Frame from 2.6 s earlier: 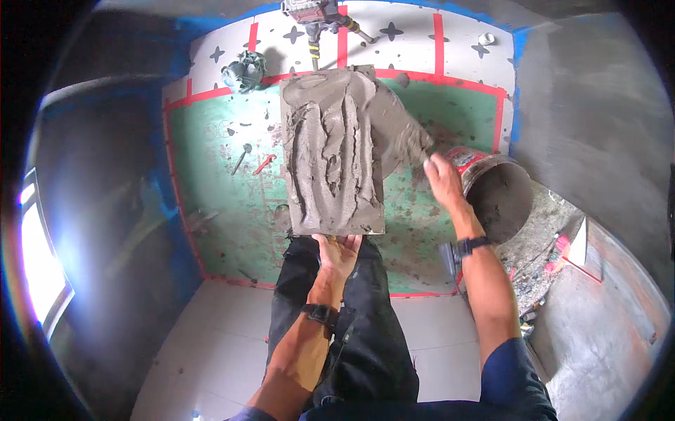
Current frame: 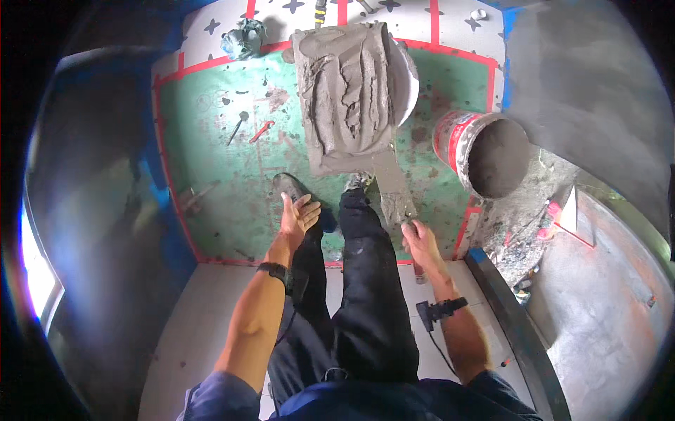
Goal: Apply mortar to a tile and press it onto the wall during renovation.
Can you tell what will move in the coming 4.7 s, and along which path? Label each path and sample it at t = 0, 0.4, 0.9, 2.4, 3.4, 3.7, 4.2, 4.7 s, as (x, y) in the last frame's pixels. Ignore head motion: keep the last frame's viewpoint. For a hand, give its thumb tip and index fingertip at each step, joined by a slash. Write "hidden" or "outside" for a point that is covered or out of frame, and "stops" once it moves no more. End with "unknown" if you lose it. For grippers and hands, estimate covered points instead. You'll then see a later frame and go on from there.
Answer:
rectangular white tile with mortared back: (344, 97) (344, 97) (344, 97) (195, 197) hidden hidden hidden hidden
mortar trowel: (393, 192) (376, 207) (383, 213) hidden hidden hidden hidden hidden
left hand: (280, 196)/(306, 198) (278, 206)/(296, 214) (268, 199)/(280, 206) (103, 232)/(109, 219) (150, 380)/(124, 377) outside outside unknown
right hand: (401, 227)/(405, 229) (383, 234)/(389, 229) (400, 244)/(406, 237) (387, 112)/(367, 116) unknown

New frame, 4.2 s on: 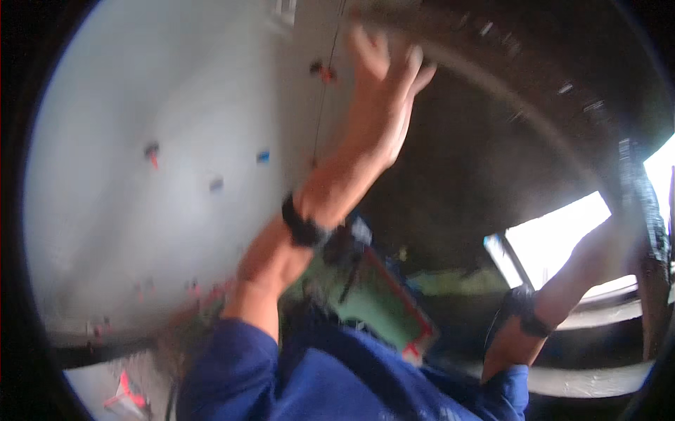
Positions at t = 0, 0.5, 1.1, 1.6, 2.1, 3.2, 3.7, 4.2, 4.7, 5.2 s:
left hand: (413, 50)/(366, 12) outside outside outside outside outside outside outside outside outside

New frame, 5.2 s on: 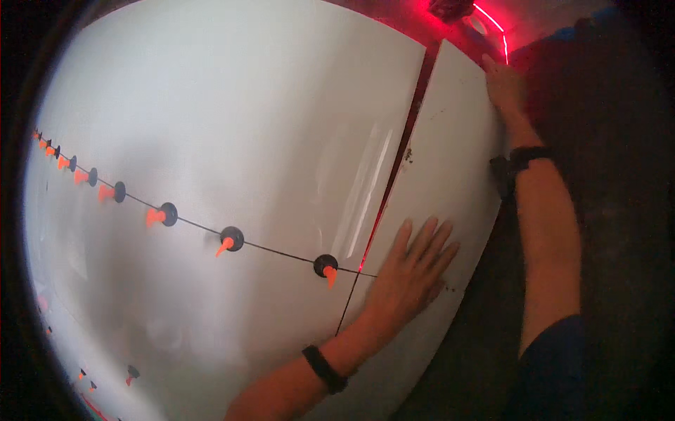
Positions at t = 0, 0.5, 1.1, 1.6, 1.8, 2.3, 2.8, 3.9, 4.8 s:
rectangular white tile with mortared back: (448, 174) (436, 178) (433, 180) (435, 182) (437, 183) (437, 183) (442, 184) stops
right hand: (484, 57)/(490, 67) (465, 93)/(483, 81) (444, 113)/(465, 95) (425, 120)/(450, 99) (433, 124)/(459, 102) (422, 161)/(445, 127) (431, 127)/(455, 109) (384, 214)/(420, 173) (405, 194)/(441, 164)

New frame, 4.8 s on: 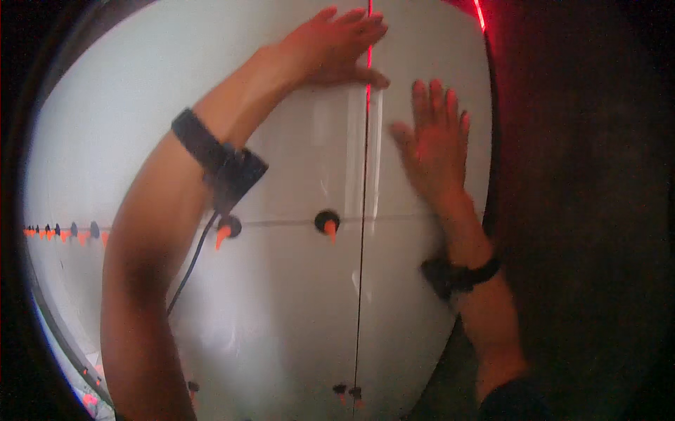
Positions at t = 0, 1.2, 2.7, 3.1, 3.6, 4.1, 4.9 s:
rectangular white tile with mortared back: (430, 103) (421, 110) (423, 119) (405, 101) (427, 104) (426, 103) (429, 117)
left hand: (376, 73)/(380, 20) (371, 58)/(367, 5) (373, 77)/(368, 15) (360, 68)/(354, 13) (381, 62)/(375, 10) (364, 157)/(379, 76) (356, 188)/(383, 103)
right hand: (393, 125)/(423, 85) (471, 78)/(480, 51) (429, 34)/(447, 13) outside (401, 22)/(423, 2) (389, 114)/(402, 77) (395, 128)/(428, 85)

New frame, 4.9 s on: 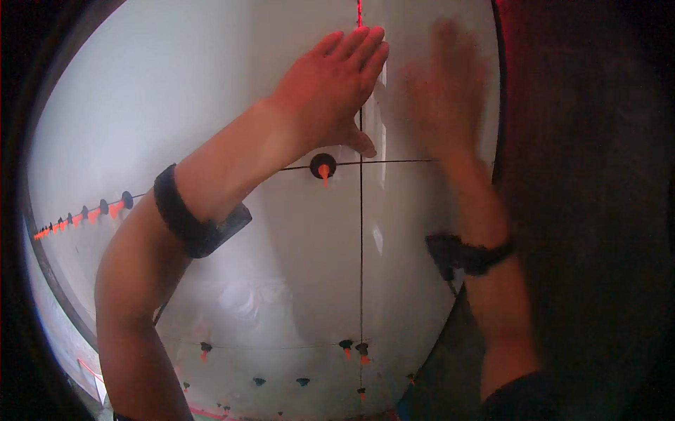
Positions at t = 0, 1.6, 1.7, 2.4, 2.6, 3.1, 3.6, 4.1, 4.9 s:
rectangular white tile with mortared back: (432, 58) (424, 76) (427, 78) (358, 82) (344, 77) (412, 44) (420, 42) (425, 40) (416, 39)
left hand: (357, 135)/(381, 45) (328, 154)/(365, 63) (335, 151)/(371, 65) (302, 148)/(304, 66) (292, 142)/(290, 57) (344, 68)/(347, 6) outside outside outside
right hand: (395, 69)/(430, 25) (380, 83)/(424, 40) (376, 92)/(415, 51) (301, 102)/(319, 57) (293, 115)/(306, 71) (328, 191)/(347, 128) (326, 207)/(344, 142) (327, 207)/(347, 147) (321, 206)/(336, 150)

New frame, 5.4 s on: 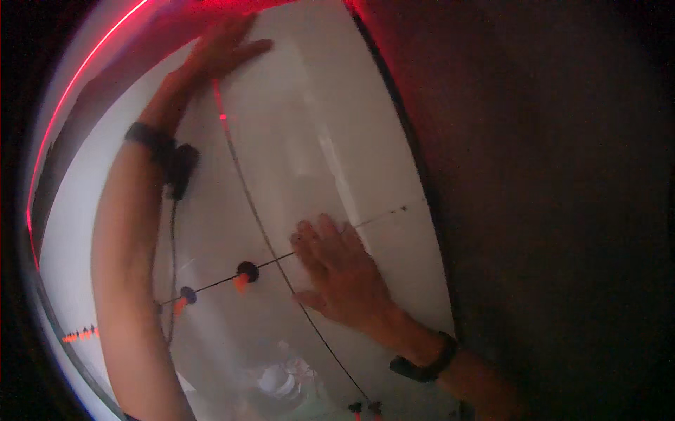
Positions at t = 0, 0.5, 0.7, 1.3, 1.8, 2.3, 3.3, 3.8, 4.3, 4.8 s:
rectangular white tile with mortared back: (319, 121) (316, 128) (343, 129) (348, 145) stops
left hand: (265, 43)/(256, 12) (254, 48)/(248, 19) (263, 45)/(258, 16) (227, 143)/(231, 96) outside unknown
right hand: (298, 298)/(297, 238) (337, 202)/(375, 127) (336, 172)/(357, 122) (386, 340)/(397, 297) unknown

